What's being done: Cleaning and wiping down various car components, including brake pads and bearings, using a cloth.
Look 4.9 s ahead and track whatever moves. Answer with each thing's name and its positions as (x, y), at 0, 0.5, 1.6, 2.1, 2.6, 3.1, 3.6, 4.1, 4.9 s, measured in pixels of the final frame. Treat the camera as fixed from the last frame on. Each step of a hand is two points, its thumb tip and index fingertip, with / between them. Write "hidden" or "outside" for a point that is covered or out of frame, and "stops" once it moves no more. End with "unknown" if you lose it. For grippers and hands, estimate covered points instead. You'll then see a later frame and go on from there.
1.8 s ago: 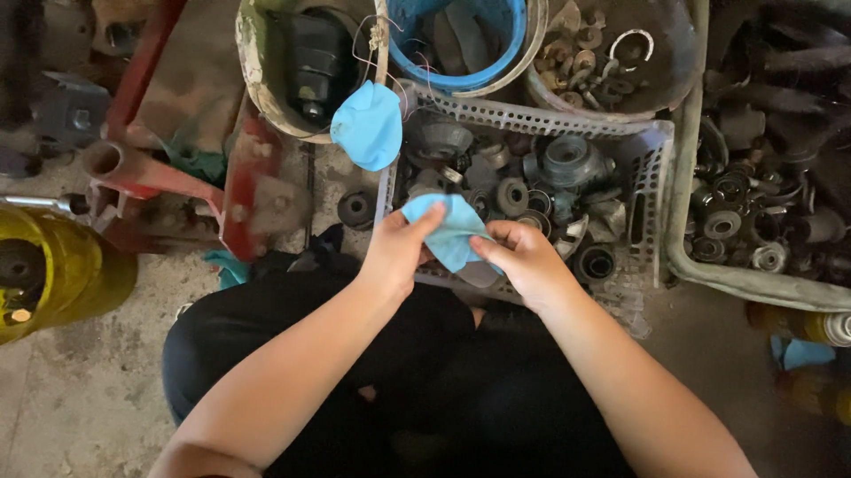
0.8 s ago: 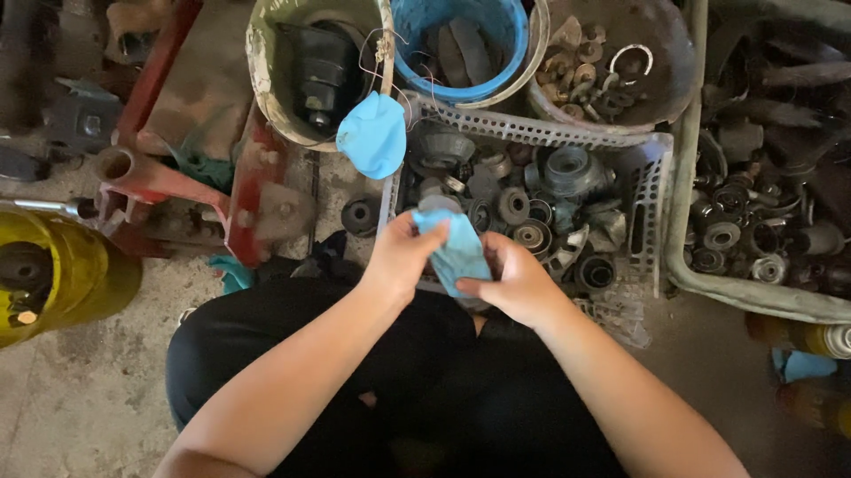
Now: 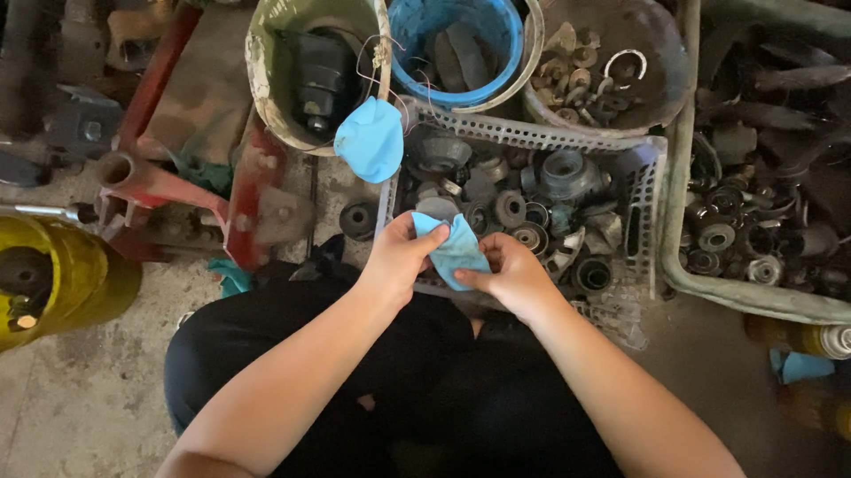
gray brake pad: (439, 211) (466, 292) (435, 213) (468, 300) (431, 215) (434, 212) (466, 298) (471, 295) (472, 290)
left hand: (442, 226)/(442, 221) (440, 218)/(438, 210) (450, 238)/(445, 219) (428, 214)/(436, 218) (447, 228)/(446, 223) (440, 225)/(441, 222) (453, 233)/(450, 229) (449, 229)/(449, 226) (434, 216)/(448, 225)
right hand: (458, 278)/(469, 254) (462, 266)/(464, 258) (459, 273)/(472, 263) (464, 277)/(474, 262) (464, 288)/(473, 267) (465, 268)/(468, 262) (453, 273)/(463, 270) (455, 272)/(467, 269) (463, 255)/(473, 260)

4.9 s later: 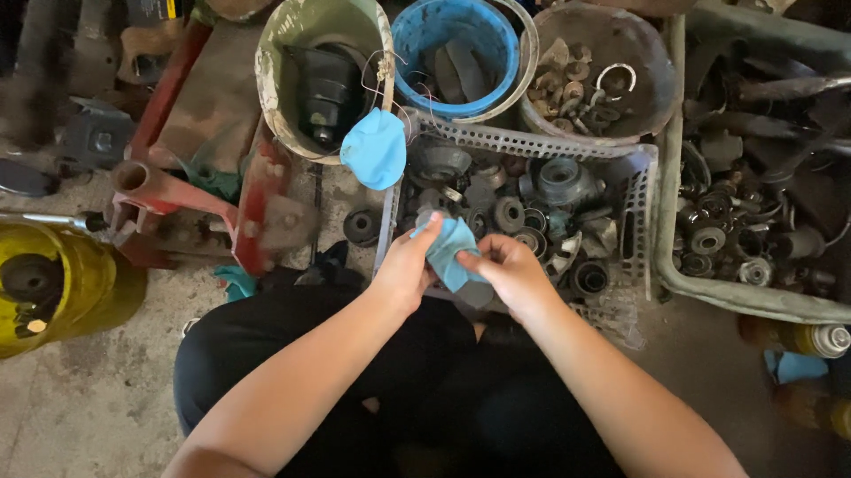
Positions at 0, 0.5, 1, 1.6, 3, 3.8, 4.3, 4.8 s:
gray brake pad: (471, 292) (468, 299) (435, 218) (433, 222) (465, 287) (468, 193) (455, 196) (457, 197)
left hand: (434, 220)/(447, 229) (442, 225)/(446, 224) (449, 238)/(448, 233) (453, 244)/(450, 237) (429, 216)/(429, 213) (452, 229)/(448, 230) (445, 229)/(438, 226) (441, 220)/(438, 220)
right hand: (462, 258)/(472, 262) (461, 283)/(465, 259) (461, 285)/(468, 260) (457, 282)/(470, 266) (466, 261)/(465, 259) (476, 253)/(477, 245) (469, 260)/(468, 255) (464, 264)/(465, 261)

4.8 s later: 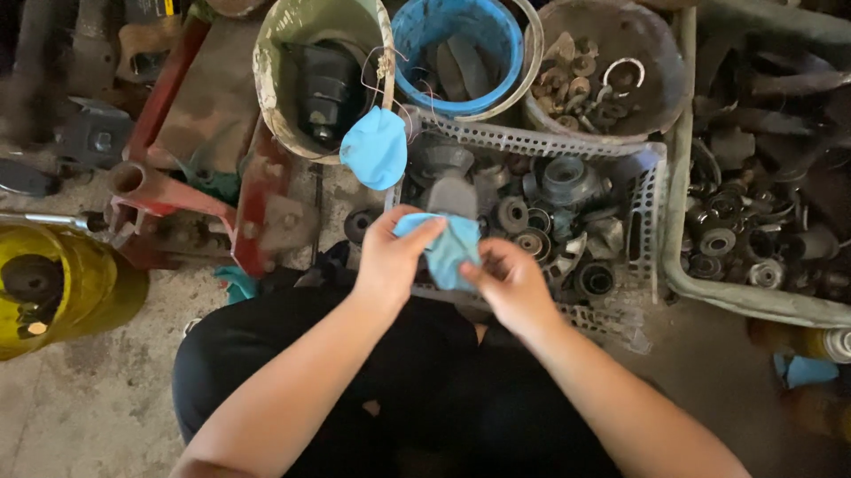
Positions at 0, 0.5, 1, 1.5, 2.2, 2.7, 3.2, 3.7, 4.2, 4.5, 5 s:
grease-stained blue cloth: (448, 246) (473, 250) (454, 260) (459, 217) (456, 117) (469, 100) (502, 254) (474, 261) (518, 284) (474, 290) (506, 273)
gray brake pad: (453, 200) (481, 201) (463, 215) (474, 262) hidden hidden (447, 89) stops
left hand: (439, 223)/(436, 223) (469, 254)/(460, 257) (452, 235)/(450, 236) (423, 223)/(436, 227) (464, 234)/(486, 251) (461, 226)/(479, 241) (479, 269)/(473, 264) (476, 312)/(487, 289) (500, 413)/(524, 395) (437, 266)/(434, 252) (298, 234)/(290, 228)
right hand: (462, 267)/(463, 264) (492, 249)/(491, 243) (470, 277)/(466, 273) (487, 235)/(487, 236) (470, 94)/(480, 104) (492, 101)/(500, 102) (534, 268)/(529, 260) (513, 274)/(476, 267) (594, 271)/(529, 236) (542, 272)/(481, 255) (530, 265)/(517, 260)

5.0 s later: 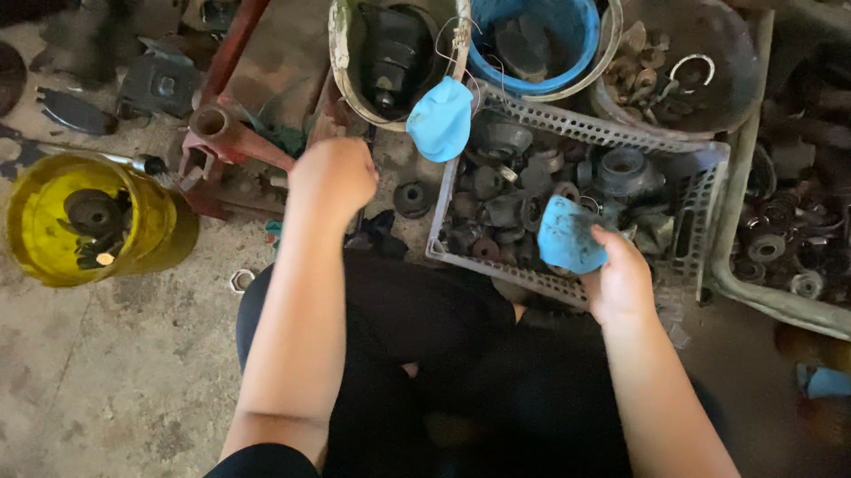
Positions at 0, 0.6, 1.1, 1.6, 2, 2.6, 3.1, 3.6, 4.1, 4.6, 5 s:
grease-stained blue cloth: (572, 236) (563, 238) (561, 241) (561, 244) (559, 244) (563, 246) (560, 246) (558, 219) (557, 230) (572, 232) (579, 232)
clean blue cloth: (440, 119) (440, 119) (454, 121) (414, 136) (424, 171) (433, 203) (443, 179) stops
left hand: (384, 174)/(375, 168) (413, 201)/(409, 171) (435, 139)/(430, 136) (376, 118)/(364, 109) (427, 198)/(427, 195) (419, 188)/(416, 166) (424, 157)/(421, 140) (650, 333)/(667, 312) (657, 389)/(674, 347) (417, 339)/(432, 328) (402, 340)/(416, 328)
right hand: (599, 230)/(583, 226) (593, 227)/(571, 219) (591, 224)/(570, 220) (590, 224)/(569, 222) (591, 223)/(571, 223) (591, 225)/(568, 226) (588, 226)/(565, 227) (588, 217)/(559, 220) (586, 221)/(561, 222) (605, 214)/(580, 212) (612, 211)/(585, 209)

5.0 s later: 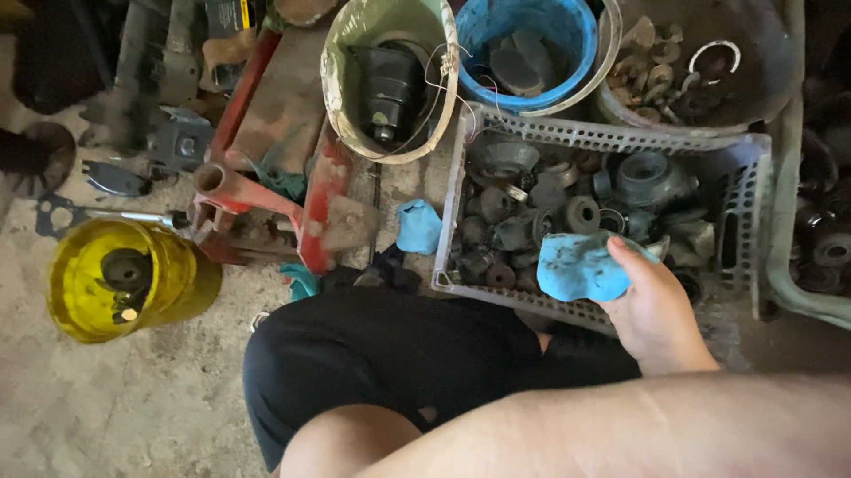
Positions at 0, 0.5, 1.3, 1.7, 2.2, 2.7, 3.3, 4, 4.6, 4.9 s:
grease-stained blue cloth: (582, 267) (585, 263) (571, 265) (569, 254) (570, 303) (568, 312) (563, 315) (563, 312) (564, 308) (564, 301)
clean blue cloth: (419, 227) (419, 227) (419, 227) (419, 227) (419, 227) (407, 270) (410, 273) (420, 271) (385, 265) (369, 243)
left hand: (380, 412)/(399, 394) (375, 388)/(395, 370) unknown
right hand: (619, 240)/(587, 240) (621, 242)/(593, 242) (604, 242)/(577, 241) (604, 231)/(564, 232) (604, 283)/(580, 279) (602, 290)/(575, 286) (598, 291)/(574, 288) (595, 289)/(569, 284) (597, 287)/(575, 281) (590, 283)/(578, 290)

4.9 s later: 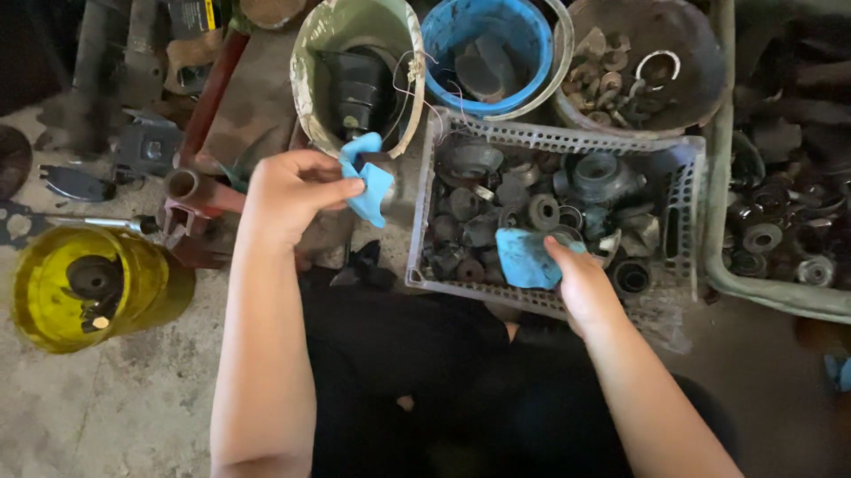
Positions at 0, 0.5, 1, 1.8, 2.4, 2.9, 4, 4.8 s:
grease-stained blue cloth: (532, 258) (586, 223) (581, 217) (549, 238) (509, 267) (509, 266) (526, 258) (577, 229)
clean blue cloth: (366, 179) (439, 221) (423, 244) (454, 258) (453, 258) (464, 265) (475, 248) (460, 250)
round black rubber bushing: (383, 179) (459, 214) (465, 242) (497, 256) (476, 261) (486, 267) (506, 261) (504, 255)
left hand: (358, 186)/(344, 172) (426, 216)/(437, 199) (432, 243)/(456, 219) (462, 255)/(472, 246) (469, 262)/(486, 253) (475, 268)/(492, 258) (481, 268)/(480, 253) (465, 260)/(475, 243)
right hand: (554, 240)/(544, 249) (565, 232)/(556, 242) (588, 217)/(588, 204) (567, 276)/(537, 249) (555, 257)/(549, 239) (513, 291)/(519, 257) (536, 249)/(538, 247) (622, 231)/(604, 202)

